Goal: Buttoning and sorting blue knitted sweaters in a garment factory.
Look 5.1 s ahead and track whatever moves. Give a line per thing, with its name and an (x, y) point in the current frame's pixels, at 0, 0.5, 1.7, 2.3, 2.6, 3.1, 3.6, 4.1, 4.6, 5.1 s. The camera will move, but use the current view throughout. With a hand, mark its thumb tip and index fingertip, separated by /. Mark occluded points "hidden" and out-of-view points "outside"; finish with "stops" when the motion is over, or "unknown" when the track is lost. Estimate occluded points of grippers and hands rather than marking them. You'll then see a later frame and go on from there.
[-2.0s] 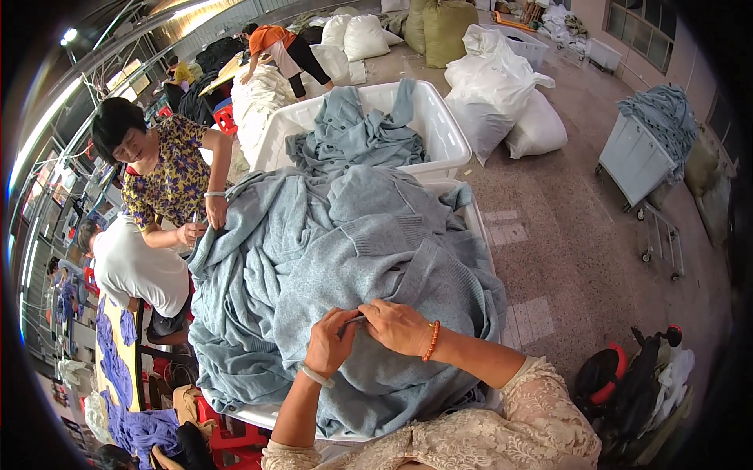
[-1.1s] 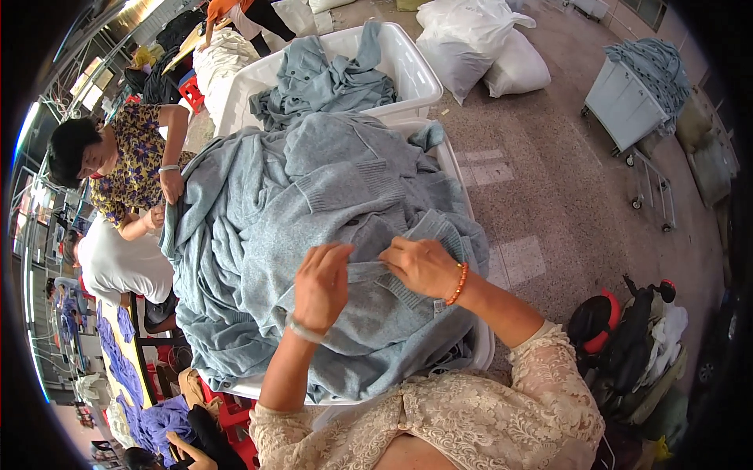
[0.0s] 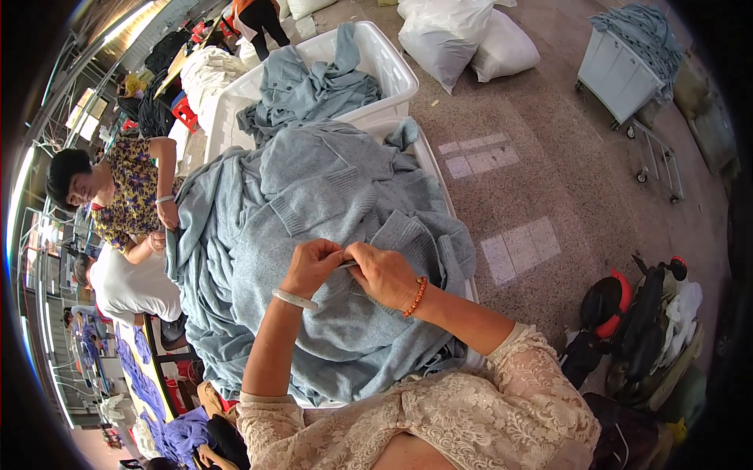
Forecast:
light blue knitted cardigan: (335, 268) (334, 269) (347, 257) (356, 269) (360, 260) (355, 259) (341, 267) (342, 272) (386, 280) (418, 274)
left hand: (343, 254)/(342, 254) (339, 260)/(340, 257) (333, 264)/(339, 260) (364, 232)/(372, 225) (351, 219)/(350, 219) (387, 226)/(387, 229) (394, 250)/(396, 241) (388, 249)/(393, 242) (326, 284)/(315, 257) (516, 315)/(522, 262)
right hand: (351, 269)/(353, 258) (353, 267)/(351, 254) (363, 265)/(358, 262) (401, 255)/(406, 250) (407, 251)/(407, 249) (397, 242)/(397, 223) (408, 249)/(404, 234) (415, 251)/(408, 248) (544, 158)/(532, 158) (500, 250)/(509, 215)

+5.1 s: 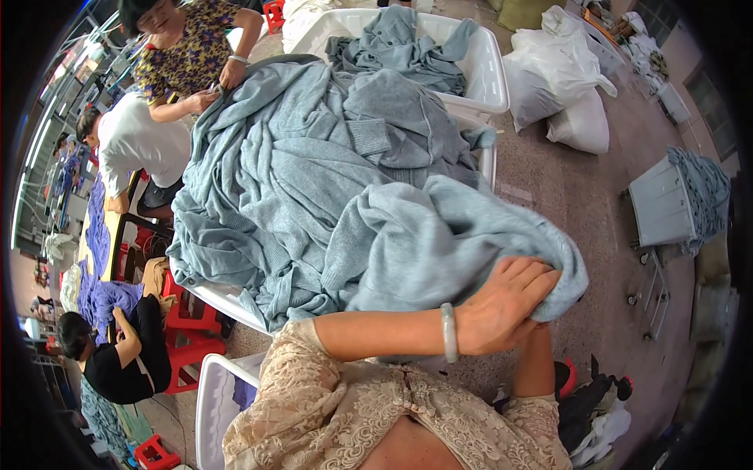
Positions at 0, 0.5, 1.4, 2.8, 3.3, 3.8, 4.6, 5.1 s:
light blue knitted cardigan: (447, 249) (514, 343) (450, 15) hidden hidden hidden hidden hidden
light blue knitted cardigan: (308, 188) (308, 188) (308, 188) (569, 158) (371, 159) (368, 177) (361, 183) (350, 185)
left hand: (527, 319)/(558, 272) (360, 262)/(361, 225) (338, 240)/(338, 231) outside (182, 99)/(182, 83) (312, 291)/(312, 283) (272, 231)/(263, 212) (259, 169)/(245, 165)
right hand: (514, 271)/(535, 247) (549, 370)/(562, 363) (480, 77)/(485, 63) (714, 288)/(714, 283) (530, 298)/(537, 270) (436, 292)/(432, 276) (477, 160)/(480, 154) (390, 123)/(387, 118)

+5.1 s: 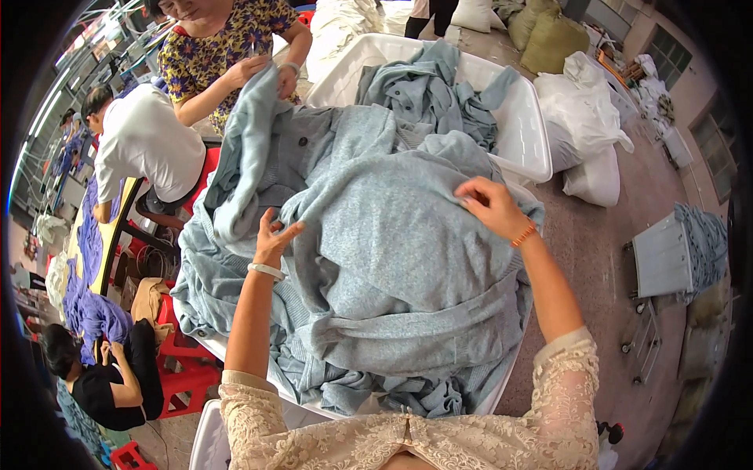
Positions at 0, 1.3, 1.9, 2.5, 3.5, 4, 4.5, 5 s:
light blue knitted cardigan: (394, 253) (402, 261) (401, 272) (395, 288) (395, 283) (397, 233) (412, 257) (420, 264)
left hand: (293, 225)/(271, 211) (340, 344)/(332, 306) (369, 378)/(368, 368) (238, 277)/(244, 257) (260, 283)/(259, 264) (201, 238)/(189, 223) (226, 263)/(221, 242) (190, 244)/(186, 235)
right hand: (464, 205)/(460, 197) (362, 315)/(350, 298) (363, 312)/(335, 315) (362, 237)/(355, 209) (335, 275)/(330, 252) (498, 92)/(488, 76) (566, 177)/(573, 169) (557, 254)/(566, 251)

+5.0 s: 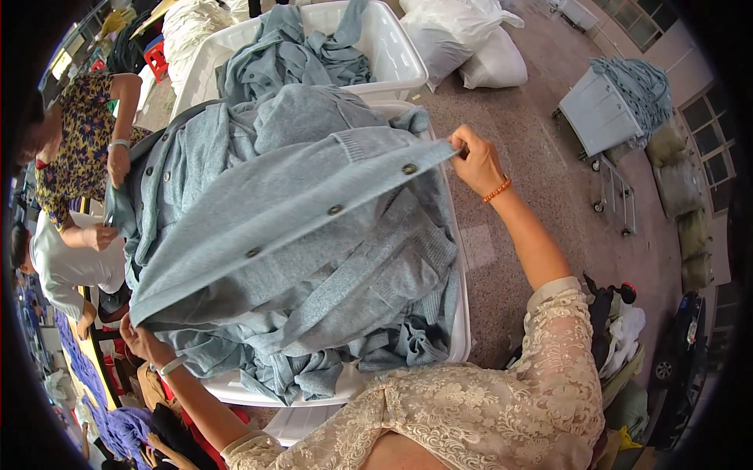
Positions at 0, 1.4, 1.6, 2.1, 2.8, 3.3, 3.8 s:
light blue knitted cardigan: (308, 229) (301, 248) (302, 246) (292, 252) (295, 246) (319, 241) (322, 238)
left hand: (134, 318)/(128, 312) (296, 339)/(285, 316) (312, 339)/(293, 311) (296, 336)/(286, 326) (261, 272)/(250, 258) (262, 277)/(263, 275) (263, 293)/(265, 279)
right hand: (449, 151)/(457, 143) (459, 184)/(455, 177) (440, 201)/(437, 191) (306, 322)/(298, 311) (292, 302)/(286, 295) (281, 287)/(277, 280) (283, 288)/(281, 278)

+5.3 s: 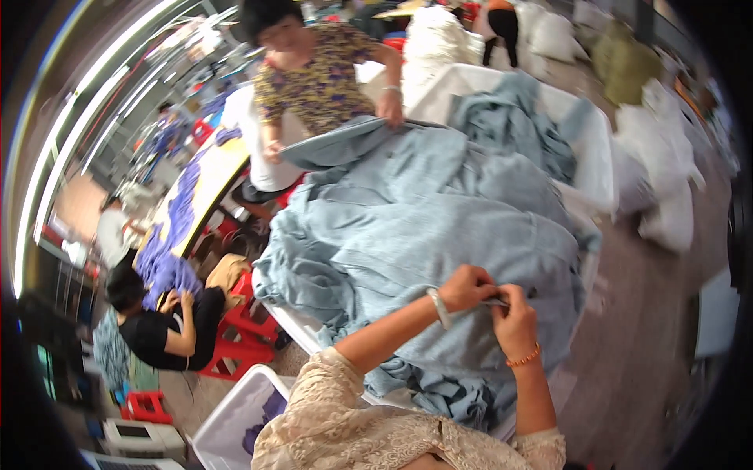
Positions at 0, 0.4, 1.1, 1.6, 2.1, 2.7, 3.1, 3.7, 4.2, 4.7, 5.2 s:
light blue knitted cardigan: (453, 270) (443, 266) (435, 269) (486, 273) (489, 273) (452, 259) (453, 260) (472, 278) (458, 271) (451, 262) (449, 264)
left hand: (493, 289)/(489, 288) (498, 292)/(495, 288) (489, 299)/(491, 296) (477, 292)/(483, 287) (519, 292)/(518, 289) (532, 315)/(533, 309) (527, 308)/(526, 307) (507, 303)/(510, 300) (541, 318)/(541, 314) (565, 318)/(562, 317) (556, 330)/(556, 328)
right hand: (496, 303)/(500, 290) (498, 302)/(499, 285) (507, 308)/(500, 300) (521, 328)/(525, 324) (521, 319)/(522, 315) (534, 314)/(539, 303) (539, 318)/(537, 309) (534, 331)/(541, 328) (555, 345)/(555, 343) (566, 332)/(569, 320) (568, 342)/(566, 333)

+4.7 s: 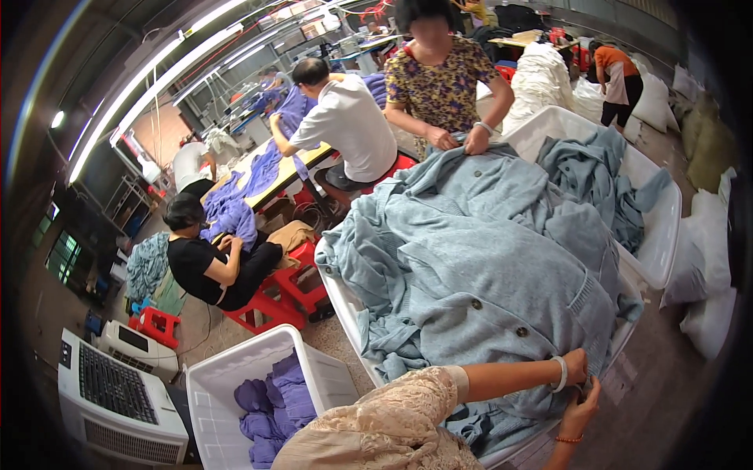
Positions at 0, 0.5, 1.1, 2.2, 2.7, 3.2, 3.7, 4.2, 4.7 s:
light blue knitted cardigan: (500, 288) (498, 289) (512, 313) (568, 387) (567, 386) (649, 226) hidden hidden hidden
light blue knitted cardigan: hidden hidden hidden (475, 292) (475, 292) (475, 292) (474, 297) (476, 305) (449, 327)
left hand: (583, 377)/(580, 376) (570, 384)/(571, 383) (537, 351)/(557, 333) (560, 426)/(558, 424) (535, 425)/(546, 417) (423, 347)/(436, 337) (429, 344)/(439, 333) (392, 302)/(400, 294) (339, 392)/(334, 373)
right hand: (578, 390)/(585, 379) (576, 400)/(577, 391) (621, 405)/(617, 404) (547, 458)/(585, 430) (596, 415)/(608, 407) (701, 162)/(713, 158) (445, 369)/(456, 352) (549, 416)/(546, 400) (565, 443)/(558, 433)

